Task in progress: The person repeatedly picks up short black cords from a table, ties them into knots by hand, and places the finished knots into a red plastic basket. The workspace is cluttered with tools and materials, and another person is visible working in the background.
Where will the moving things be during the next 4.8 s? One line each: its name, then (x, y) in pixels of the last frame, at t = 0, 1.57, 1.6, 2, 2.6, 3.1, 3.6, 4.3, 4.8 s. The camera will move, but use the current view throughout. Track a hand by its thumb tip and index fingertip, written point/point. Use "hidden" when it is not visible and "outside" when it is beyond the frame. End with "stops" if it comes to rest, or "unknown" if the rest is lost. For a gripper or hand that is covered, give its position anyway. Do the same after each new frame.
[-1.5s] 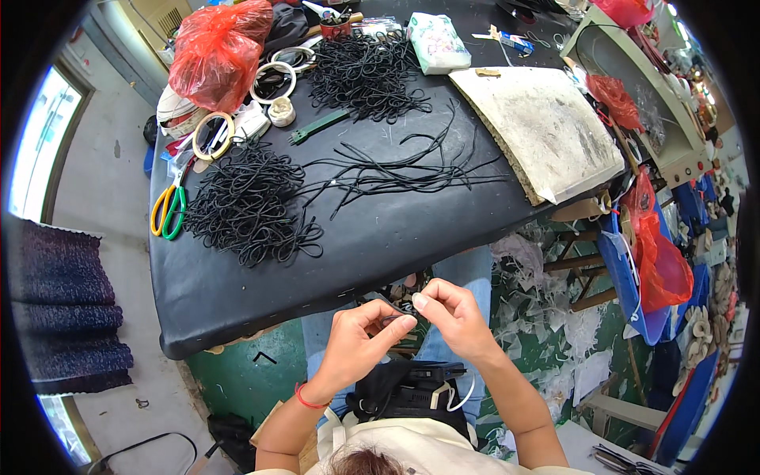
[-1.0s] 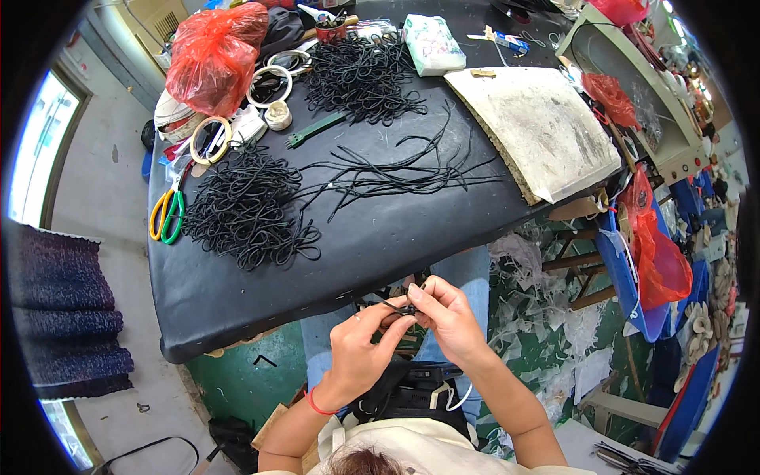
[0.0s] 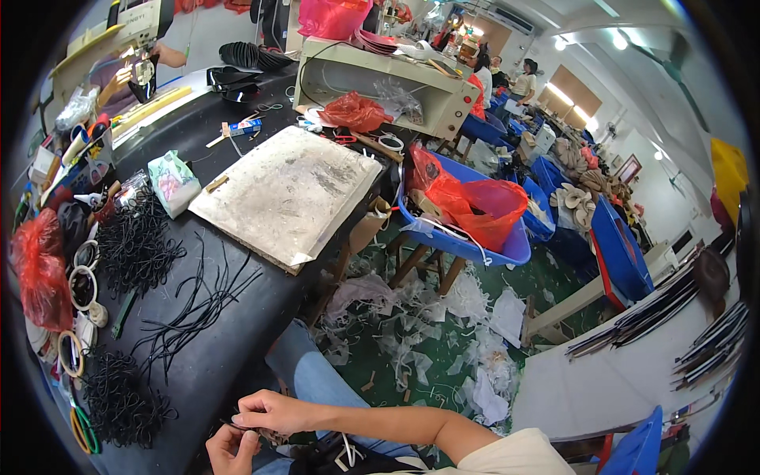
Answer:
short black cord: (247, 430) (234, 410) (235, 410) (240, 411) (231, 415) (238, 411) (246, 408) (243, 407) (244, 416)
left hand: (250, 431)/(253, 432) (235, 414)/(244, 416) (236, 414)/(244, 416) (245, 416)/(250, 412) (239, 417)/(243, 421) (240, 416)/(241, 413) (243, 417)/(250, 414) (233, 417)/(239, 409) (247, 424)/(244, 413)
right hand: (237, 418)/(260, 425) (251, 414)/(240, 407) (252, 414)/(241, 407) (239, 401)/(242, 404) (230, 400)/(240, 403) (231, 397)/(251, 400) (243, 401)/(247, 402) (246, 396)/(247, 399) (243, 404)/(243, 404)

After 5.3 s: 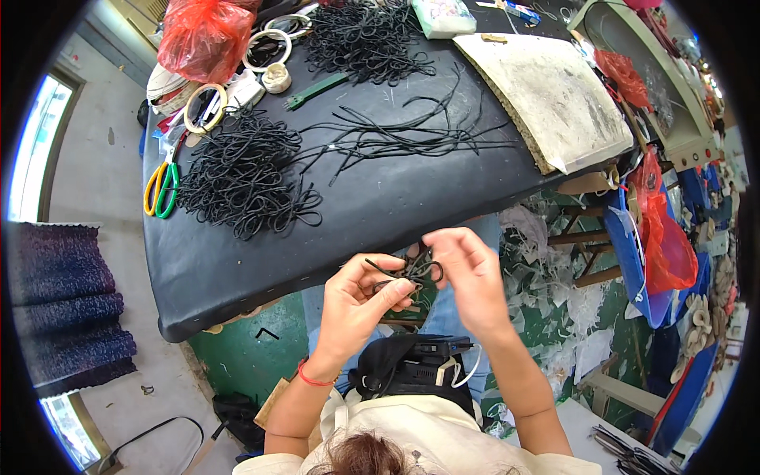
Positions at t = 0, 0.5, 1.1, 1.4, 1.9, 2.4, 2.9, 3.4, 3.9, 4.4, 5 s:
short black cord: (416, 268) (403, 254) (400, 261) (393, 253) (390, 251) (312, 202) hidden hidden hidden hidden hidden
short black cord: hidden hidden hidden hidden hidden hidden (384, 155) (391, 236) (375, 212) (346, 225) (385, 249)
left hand: (402, 281)/(403, 270) (377, 253)/(396, 251) (377, 255)/(386, 248) (379, 259)/(382, 253) (375, 256)/(374, 255) (309, 216)/(303, 208) (334, 189)/(333, 162) (363, 262)/(370, 251) (371, 238)/(384, 227) (346, 231)/(361, 226) (372, 254)/(378, 252)
right hand: (442, 239)/(428, 255) (429, 236)/(409, 251) (425, 236)/(397, 252) (392, 259)/(393, 249) (389, 260)/(388, 250) (411, 192)/(405, 189) (403, 150)/(394, 140) (425, 221)/(426, 202) (400, 246)/(394, 227) (411, 257)/(408, 240) (419, 262)/(415, 247)

